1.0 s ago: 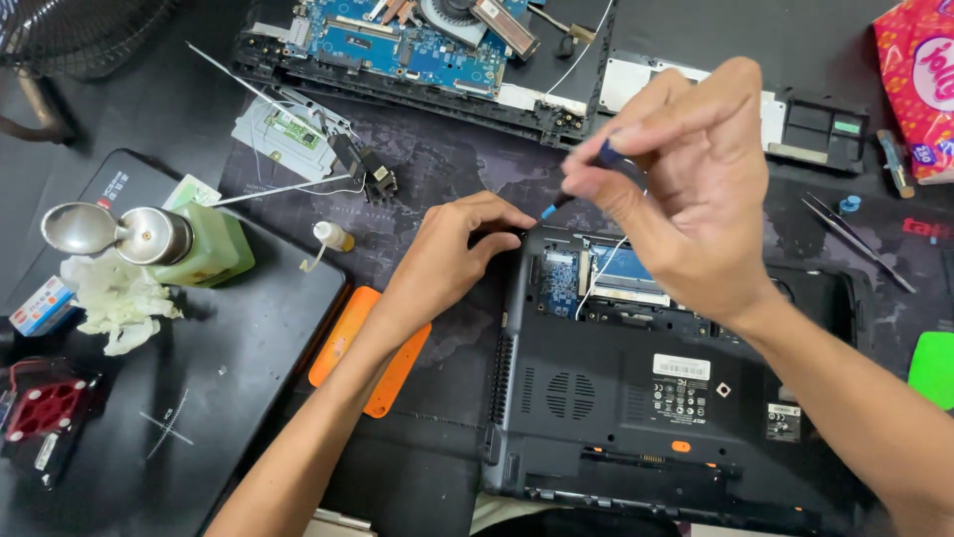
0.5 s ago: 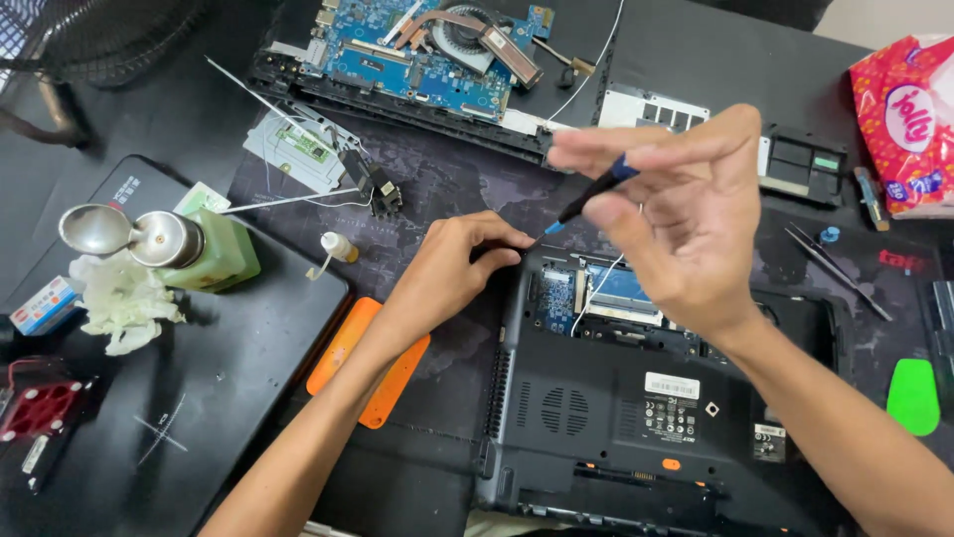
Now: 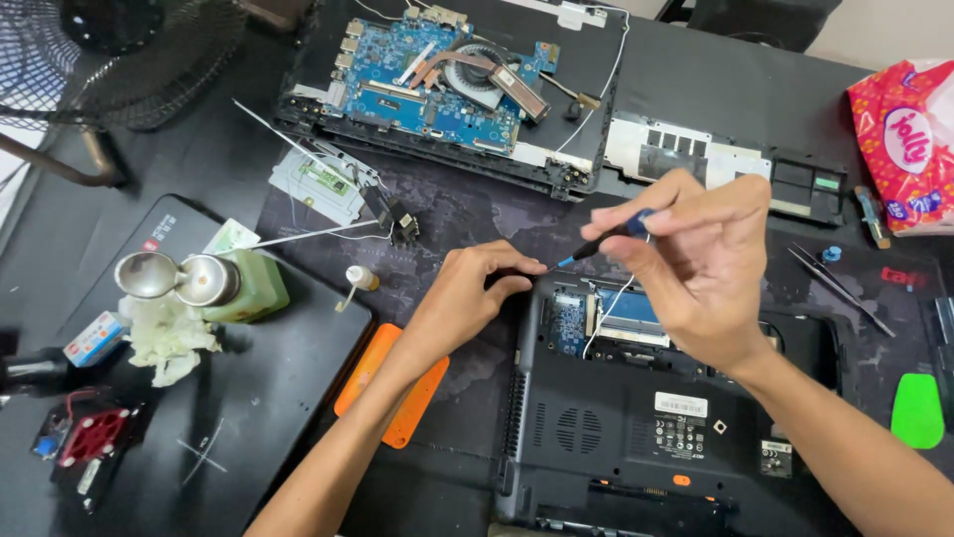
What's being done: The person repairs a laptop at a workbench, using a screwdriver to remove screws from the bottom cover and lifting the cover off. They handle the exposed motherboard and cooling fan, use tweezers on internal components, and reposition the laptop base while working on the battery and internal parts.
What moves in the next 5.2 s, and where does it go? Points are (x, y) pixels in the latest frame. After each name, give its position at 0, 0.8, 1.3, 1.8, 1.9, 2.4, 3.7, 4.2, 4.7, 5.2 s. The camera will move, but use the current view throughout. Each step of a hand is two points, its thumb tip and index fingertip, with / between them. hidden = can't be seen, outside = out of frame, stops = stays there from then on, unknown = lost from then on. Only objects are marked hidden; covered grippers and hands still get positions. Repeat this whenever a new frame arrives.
dark blue precision screwdriver: (601, 243) (577, 228) (865, 144) (899, 268) (916, 270) outside outside outside outside outside
left hand: (525, 285)/(539, 268) (527, 287)/(535, 268) (554, 287)/(550, 276) (783, 297)/(779, 282) (830, 296)/(827, 281) outside (902, 286)/(914, 269) (945, 289)/outside (808, 254)/(830, 244) (790, 301)/(806, 296)
right hand: (614, 253)/(668, 212) (589, 248)/(624, 200) (851, 183)/(898, 106) (895, 285)/(893, 254) (903, 284)/(915, 259) (953, 298)/outside outside outside outside outside

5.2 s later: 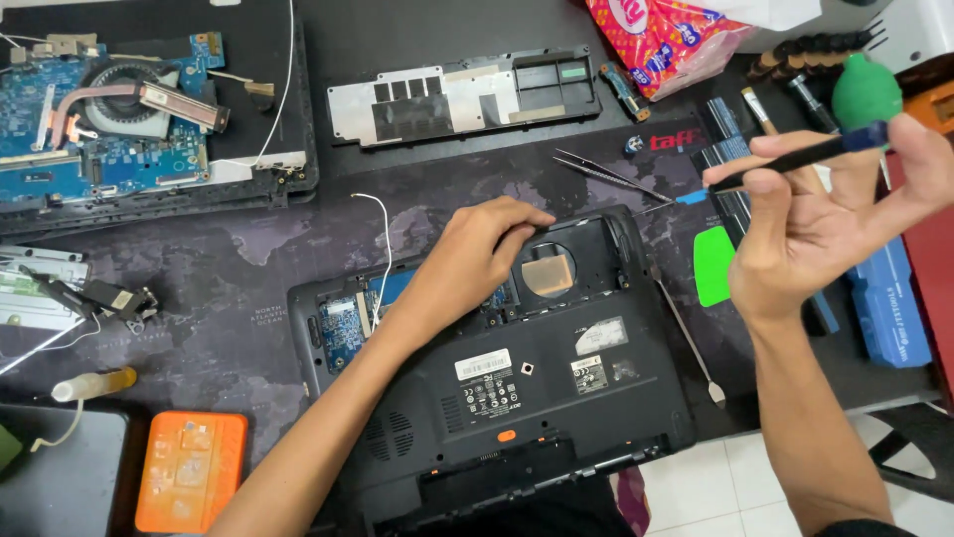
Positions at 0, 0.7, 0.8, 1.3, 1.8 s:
dark blue precision screwdriver: (778, 164) (724, 154) (717, 152) (712, 147) (737, 170)
left hand: (528, 224)/(543, 212) (663, 205)/(668, 188) (663, 206)/(669, 191) (642, 208)/(662, 194) (644, 216)/(654, 202)
right hand: (759, 167)/(892, 152) (705, 167)/(796, 122) (703, 166)/(794, 109) (686, 169)/(787, 117) (718, 186)/(822, 130)

